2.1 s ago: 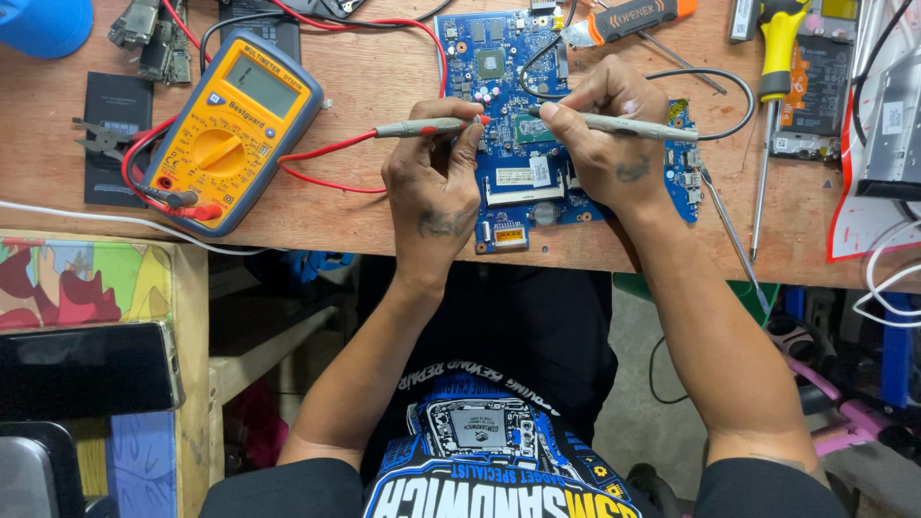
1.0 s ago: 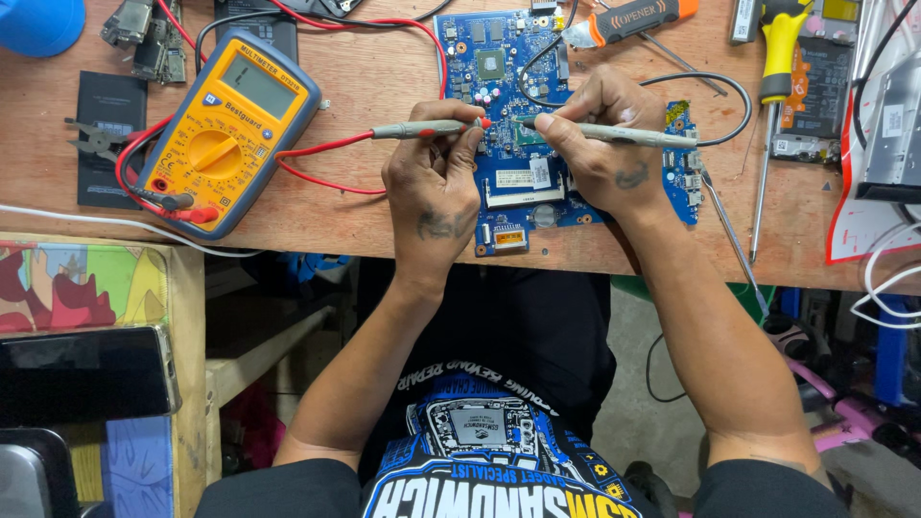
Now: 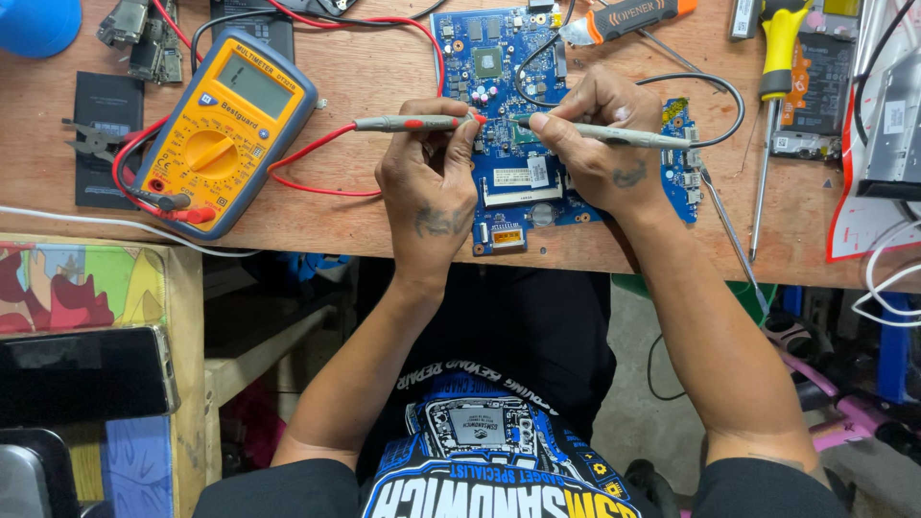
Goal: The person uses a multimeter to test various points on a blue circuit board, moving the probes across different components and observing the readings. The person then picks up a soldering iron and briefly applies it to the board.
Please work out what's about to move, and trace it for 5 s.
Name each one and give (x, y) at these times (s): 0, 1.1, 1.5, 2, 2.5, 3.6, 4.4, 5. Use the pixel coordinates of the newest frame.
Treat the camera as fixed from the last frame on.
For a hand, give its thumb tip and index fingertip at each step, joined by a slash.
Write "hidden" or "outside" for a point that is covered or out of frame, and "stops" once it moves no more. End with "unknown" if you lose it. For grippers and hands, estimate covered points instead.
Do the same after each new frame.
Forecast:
grey multimeter probe with red lead: (414, 122) (383, 118) (389, 131) (388, 135) (388, 136) (408, 133) stops
grey multimeter probe with black lead: (607, 134) (637, 115) (631, 116) (591, 138) (591, 137) (602, 135) stops
left hand: (479, 121)/(469, 115) (450, 102)/(457, 126) (455, 106)/(444, 106) (449, 116)/(446, 120) (447, 116)/(444, 119) (471, 122)/(461, 125) stops
right hand: (535, 116)/(562, 124) (571, 99)/(565, 89) (560, 98)/(565, 91) (521, 127)/(544, 126) (522, 126)/(542, 126) (529, 124)/(555, 129) stops

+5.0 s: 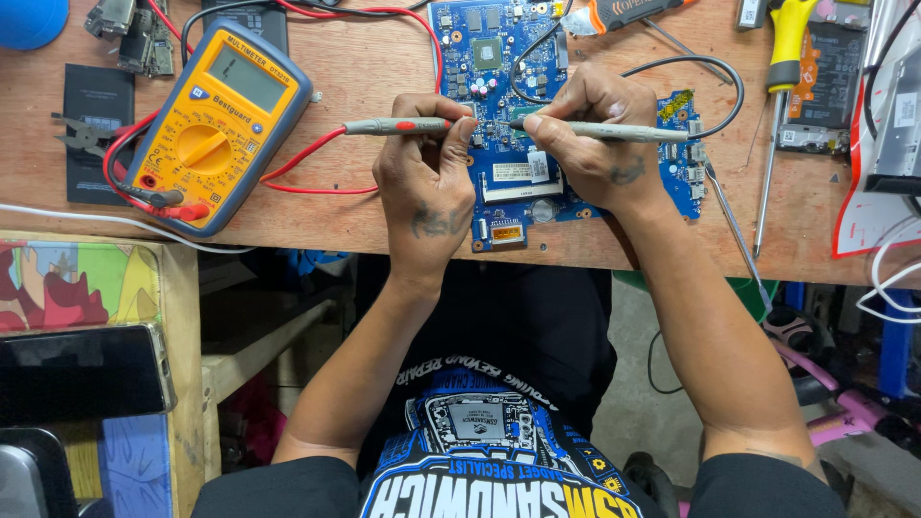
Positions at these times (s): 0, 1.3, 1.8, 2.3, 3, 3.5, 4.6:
grey multimeter probe with red lead: (409, 127) (437, 204) (485, 238) (455, 248) (490, 251) stops
grey multimeter probe with black lead: (604, 131) (708, 216) (694, 229) (696, 230) (709, 233) (698, 233) (678, 227)
left hand: (475, 115)/(464, 118) (505, 207)/(498, 191) (541, 230)/(539, 222) (520, 231)/(517, 224) (529, 238)/(541, 224) stops
right hand: (529, 117)/(555, 123) (650, 191)/(662, 187) (626, 206)/(654, 217) (630, 203)/(661, 211) (648, 208)/(676, 215) (625, 216)/(657, 218) (608, 200)/(638, 213)

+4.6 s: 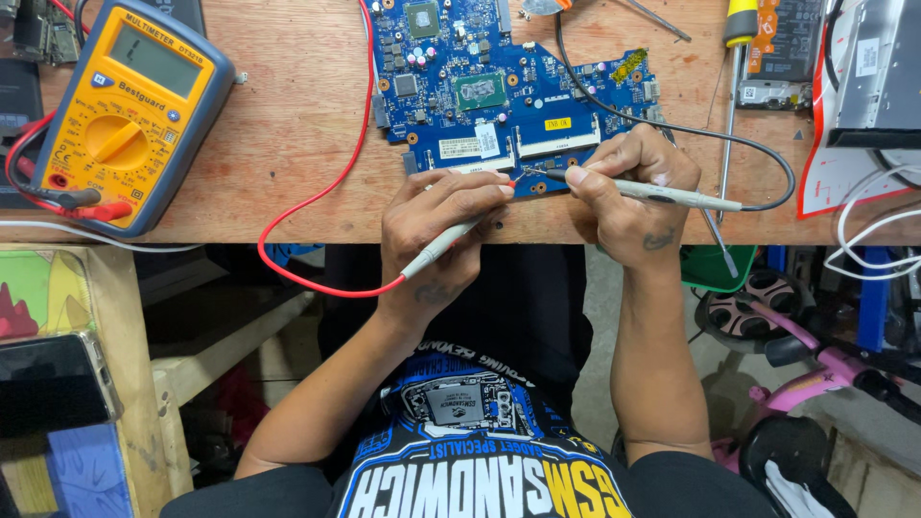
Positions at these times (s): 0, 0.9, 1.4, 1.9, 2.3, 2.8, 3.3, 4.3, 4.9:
grey multimeter probe with red lead: (453, 235) (458, 238) (459, 239) (460, 246) (462, 251) (455, 249) (457, 243) stops

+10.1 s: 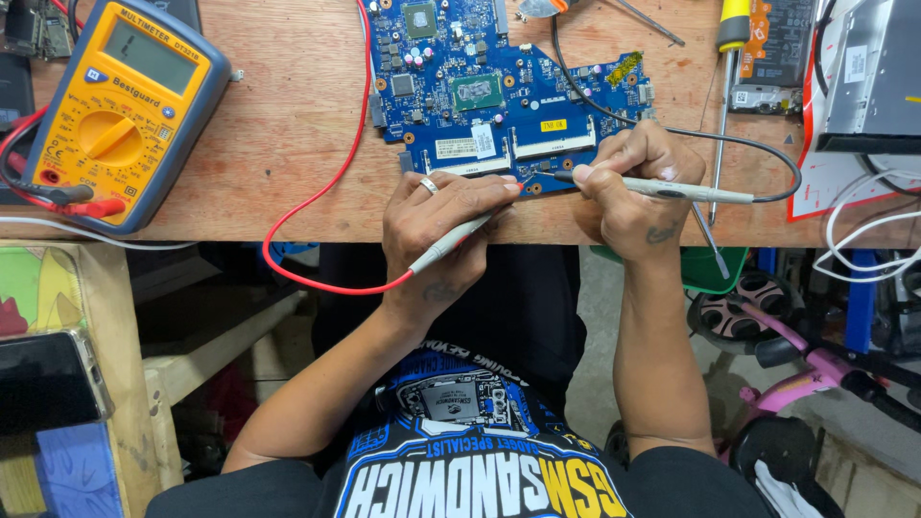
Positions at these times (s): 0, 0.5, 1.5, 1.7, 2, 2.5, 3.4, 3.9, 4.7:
grey multimeter probe with red lead: (460, 232) (460, 230) (460, 230) (460, 230) (457, 234) (461, 229) (457, 228) (484, 195) (464, 204)
grey multimeter probe with black lead: (655, 187) (652, 188) (652, 189) (652, 189) (663, 184) (658, 188) (674, 192) (678, 172) (675, 145)
left hand: (497, 205)/(513, 192) (492, 208)/(512, 192) (500, 206)/(511, 193) (498, 205)/(512, 192) (497, 206)/(511, 193) (496, 205)/(513, 189) (502, 203)/(513, 189) (544, 189)/(537, 178) (527, 192)/(520, 180)
right hand: (583, 163)/(616, 175) (582, 164)/(612, 178) (582, 165)/(614, 179) (581, 164)/(611, 180) (594, 160)/(626, 173) (588, 164)/(621, 175) (608, 160)/(639, 174) (643, 130)/(652, 134) (595, 145)/(616, 131)

